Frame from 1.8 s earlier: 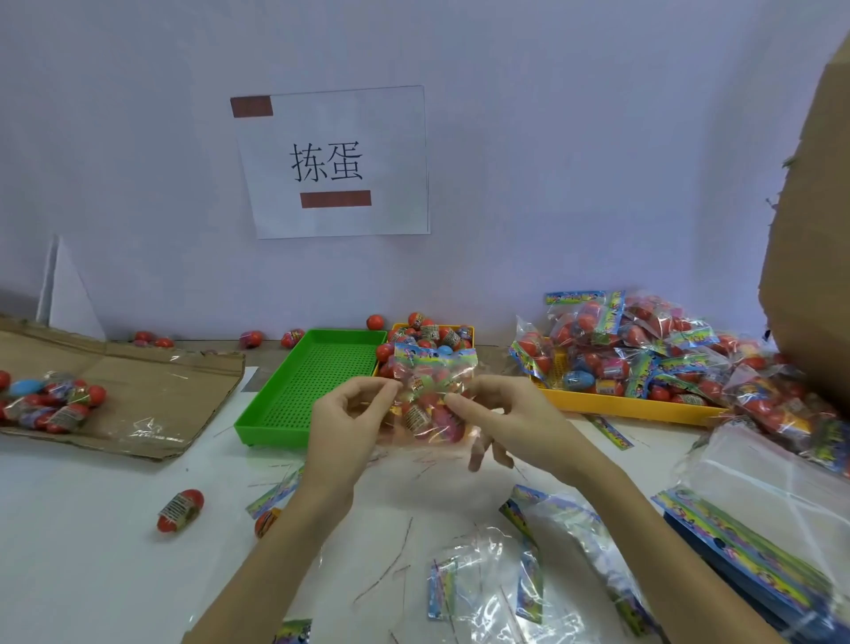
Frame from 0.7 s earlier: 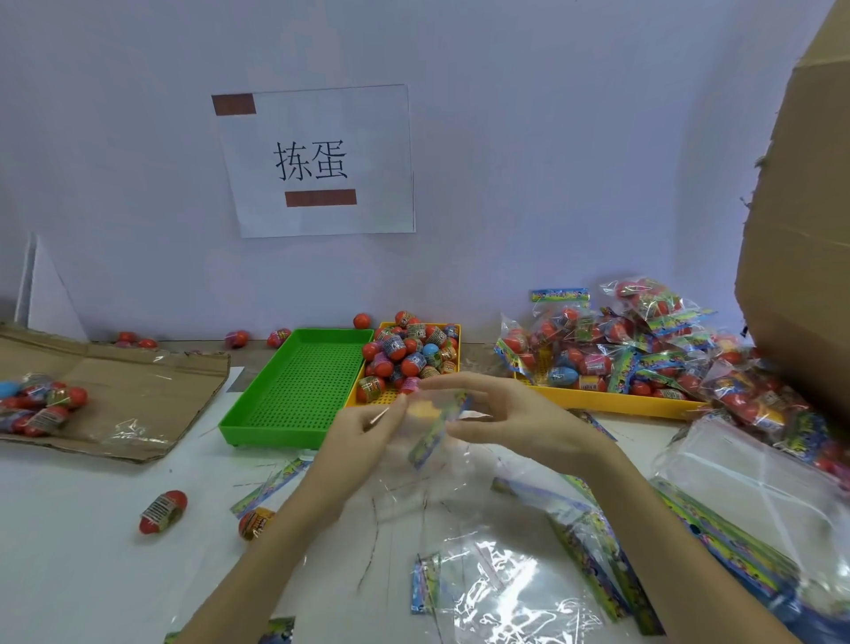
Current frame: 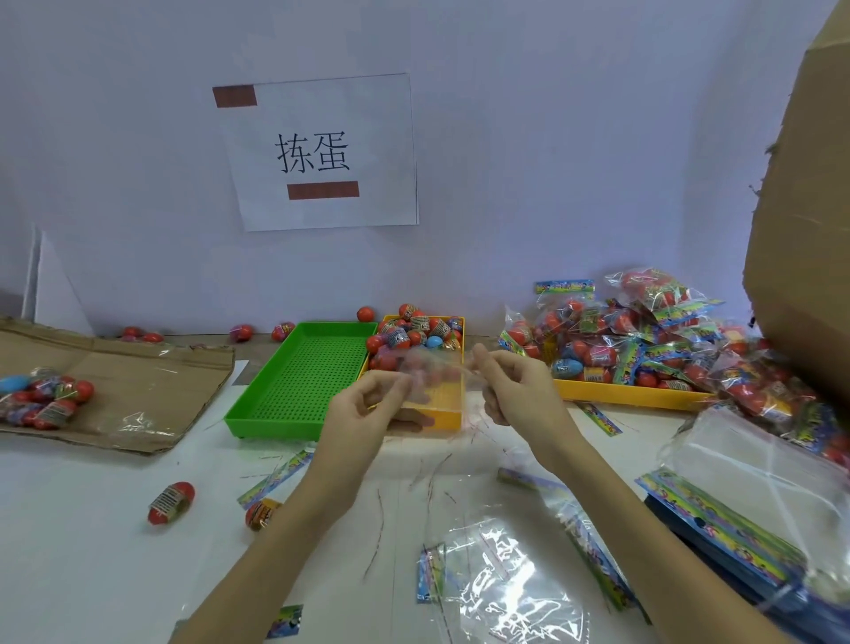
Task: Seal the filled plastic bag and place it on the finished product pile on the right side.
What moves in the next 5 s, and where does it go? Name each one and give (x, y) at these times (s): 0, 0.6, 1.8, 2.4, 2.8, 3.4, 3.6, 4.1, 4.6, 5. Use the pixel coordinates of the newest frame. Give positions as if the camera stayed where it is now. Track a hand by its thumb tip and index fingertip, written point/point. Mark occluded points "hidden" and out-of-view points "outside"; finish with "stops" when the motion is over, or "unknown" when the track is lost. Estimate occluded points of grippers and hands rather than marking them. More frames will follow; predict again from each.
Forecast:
clear plastic bag with colorful header: (432, 388) (421, 414) (405, 440) (395, 445) (401, 463) (277, 363) (275, 365) (370, 398) (400, 439) (403, 436)
red toy egg with gold label: (262, 514) (262, 514) (262, 514) (262, 514) (262, 514) (262, 514) (256, 516) (435, 381) (428, 357) (416, 372)
left hand: (412, 382)/(413, 383) (392, 381)/(392, 388) (427, 403)/(420, 381) (427, 419)/(408, 393) (444, 445)/(425, 379) (276, 337)/(269, 342) (281, 338)/(272, 346) (392, 382)/(371, 368) (429, 416)/(410, 384) (431, 415)/(414, 379)
right hand: (476, 348)/(464, 371) (449, 385)/(450, 380) (472, 388)/(432, 388) (433, 396)/(437, 392) (432, 393)/(438, 396) (345, 480)/(316, 471) (287, 532)/(246, 518) (422, 382)/(418, 368) (427, 372)/(421, 343) (420, 382)/(413, 357)

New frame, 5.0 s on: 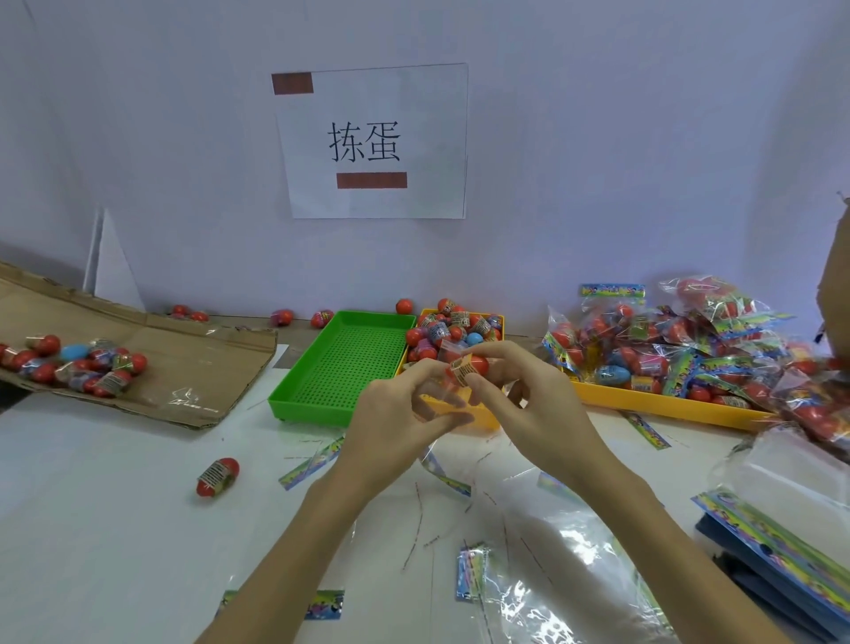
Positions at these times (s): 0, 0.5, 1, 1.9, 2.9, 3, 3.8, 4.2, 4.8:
clear plastic bag with colorful header: (449, 432) (448, 429) (447, 424) (394, 422) (425, 419) (428, 419) (449, 434) (453, 421) (459, 419)
red toy egg with gold label: (469, 368) (463, 366) (446, 391) hidden (407, 434) (412, 437) (433, 445) (435, 417) hidden
red toy egg with blue label: hidden hidden hidden hidden (463, 361) (471, 360) (466, 364) (480, 370) (482, 370)
left hand: (476, 413)/(460, 375) (478, 400)/(462, 364) (478, 406)/(458, 383) (405, 365)/(398, 365) (439, 407)/(428, 401) (444, 411)/(436, 405) (473, 421)/(457, 418) (477, 435)/(469, 395) (460, 402)/(466, 392)
right hand: (467, 378)/(462, 353) (465, 381)/(454, 349) (463, 396)/(450, 373) (490, 378)/(478, 361) (453, 367)/(447, 344) (462, 366)/(461, 344) (468, 379)/(467, 341) (487, 386)/(472, 352) (493, 389)/(484, 354)

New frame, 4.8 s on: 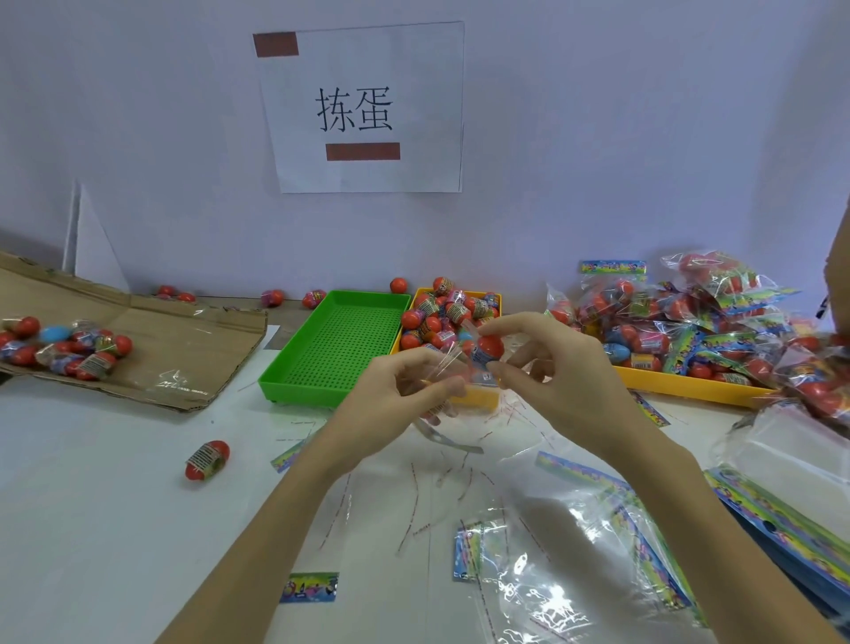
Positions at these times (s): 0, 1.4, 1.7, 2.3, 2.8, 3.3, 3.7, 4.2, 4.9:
clear plastic bag with colorful header: (456, 398) (454, 407) (460, 404) (455, 410) (448, 379) (453, 367) (437, 370) (440, 367) (448, 374)
red toy egg with gold label: hidden hidden (454, 410) (445, 421) (464, 384) (476, 376) (460, 372) (465, 359) (461, 389)
red toy egg with blue label: (479, 348) (472, 365) (460, 381) (439, 389) (432, 382) (445, 370) (426, 374) (432, 374) (434, 381)
left hand: (457, 381)/(463, 371) (457, 372)/(472, 358) (454, 382)/(469, 357) (457, 396)/(463, 360) (440, 364)/(427, 341) (436, 354)/(440, 330) (419, 351)/(423, 332) (431, 357)/(429, 337) (439, 354)/(441, 352)
right hand: (491, 367)/(481, 331) (484, 371)/(476, 347) (481, 371)/(466, 349) (459, 396)/(447, 376) (427, 404)/(470, 355) (450, 381)/(448, 375) (457, 376)/(455, 373) (464, 365)/(457, 372) (467, 357)/(452, 365)

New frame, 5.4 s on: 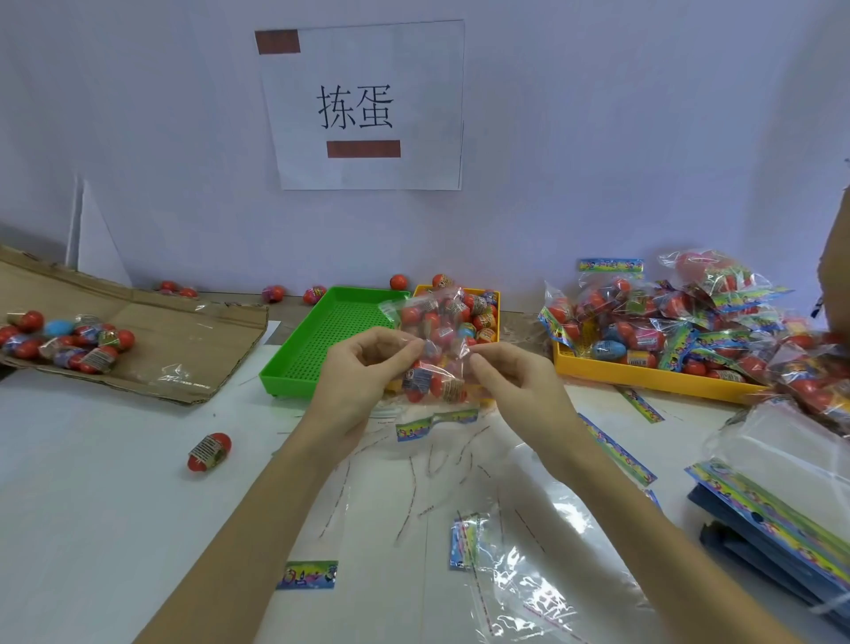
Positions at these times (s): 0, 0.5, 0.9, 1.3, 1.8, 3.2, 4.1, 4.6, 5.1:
clear plastic bag with colorful header: (438, 368) (439, 370) (440, 366) (441, 363) (438, 371) (400, 377) (437, 409) stops
red toy egg with gold label: (453, 389) (459, 381) (460, 368) (454, 363) hidden (412, 390) (450, 424) (443, 430) (445, 433)
red toy egg with blue label: (418, 382) (426, 381) (436, 379) (431, 378) (424, 387) (384, 382) (421, 409) stops
red toy egg with blue label: hidden hidden hidden hidden hidden hidden (487, 318) (487, 337) (478, 347)
left hand: (422, 347)/(420, 349) (419, 346)/(418, 337) (429, 355)/(426, 355) (422, 350)/(418, 352) (420, 355)/(415, 350) (398, 336)/(396, 342) (453, 369)/(450, 364) (451, 369)/(446, 354) (455, 374)/(448, 354)
right hand: (472, 357)/(459, 351) (434, 396)/(445, 339) (450, 375)/(452, 338) (465, 379)/(440, 345) (467, 361)/(454, 361) (470, 372)/(456, 366) (484, 335)/(493, 296) (479, 349)/(475, 316) (479, 362)/(469, 333)

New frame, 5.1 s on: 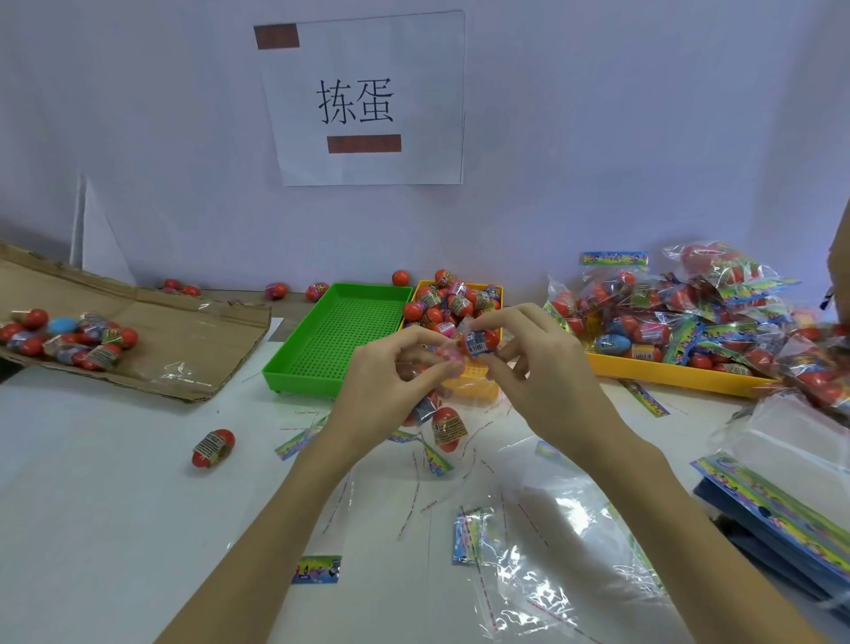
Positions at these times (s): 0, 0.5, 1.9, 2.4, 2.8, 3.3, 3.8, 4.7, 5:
clear plastic bag with colorful header: (437, 405) (440, 402) (436, 375) (438, 379) (439, 379) (442, 382) (454, 394) (439, 390) (436, 397)
red toy egg with gold label: (448, 428) (454, 425) (452, 401) (455, 401) (456, 402) (457, 402) (477, 407) (452, 411) (453, 415)
red toy egg with blue label: (421, 410) (423, 411) (419, 401) (424, 402) (424, 402) (425, 406) (449, 422) (429, 424) (427, 430)
red toy egg with blue label: (481, 341) (454, 354) (409, 366) (412, 367) (412, 366) (415, 369) (440, 384) (428, 397) (425, 400)
red toy egg with pink label: hidden hidden (492, 289) (467, 323) (464, 333) (462, 340) (457, 345) (450, 375) (442, 377)
left hand: (457, 368)/(451, 349) (465, 367)/(456, 341) (446, 343)/(427, 309) (451, 356)/(439, 315) (452, 353)/(440, 316) (453, 351)/(441, 321) (451, 342)/(454, 339) (433, 333)/(431, 337) (422, 329)/(423, 335)
right hand: (482, 357)/(471, 327) (479, 345)/(462, 336) (490, 304)/(503, 270) (464, 345)/(473, 303) (461, 349)/(458, 318) (459, 361)/(462, 328) (452, 371)/(456, 326) (443, 393)/(441, 365) (445, 395)/(428, 372)

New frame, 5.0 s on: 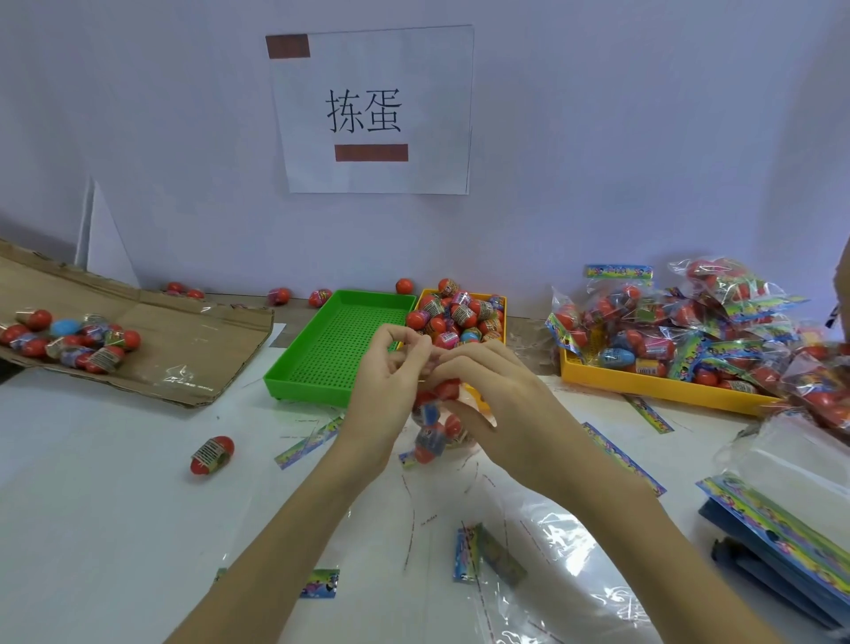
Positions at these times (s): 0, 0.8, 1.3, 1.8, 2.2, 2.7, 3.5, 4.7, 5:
clear plastic bag with colorful header: (438, 409) (445, 399) (460, 400) (469, 410) (464, 413) (466, 415) (468, 407) (467, 422) (468, 417)
red toy egg with gold label: (456, 428) (469, 428) (477, 428) (484, 428) hidden hidden hidden (483, 445) (483, 443)
red toy egg with blue label: (429, 442) (429, 430) (445, 427) (453, 434) (451, 437) (451, 435) (454, 424) (450, 444) (450, 442)
red toy egg with blue label: (428, 412) (437, 396) (460, 400) (460, 407) (461, 412) (461, 414) (464, 407) (463, 420) (457, 415)
red toy egg with pink label: (445, 389) (465, 397) (487, 402) (479, 407) (476, 416) (483, 413) stops
left hand: (425, 340)/(426, 346) (435, 328)/(443, 338) (446, 353)/(472, 351) (465, 357)/(488, 373) (450, 359)/(482, 376) (449, 363)/(475, 400) (460, 363)/(470, 363) (462, 378)/(471, 374) (445, 371)/(457, 370)
right hand: (447, 407)/(431, 383) (471, 384)/(459, 374) (482, 359)/(471, 339) (479, 361)/(470, 341) (472, 358)/(463, 347) (470, 361)/(472, 360) (478, 358)/(474, 326) (483, 365)/(484, 359) (531, 339)/(541, 344)

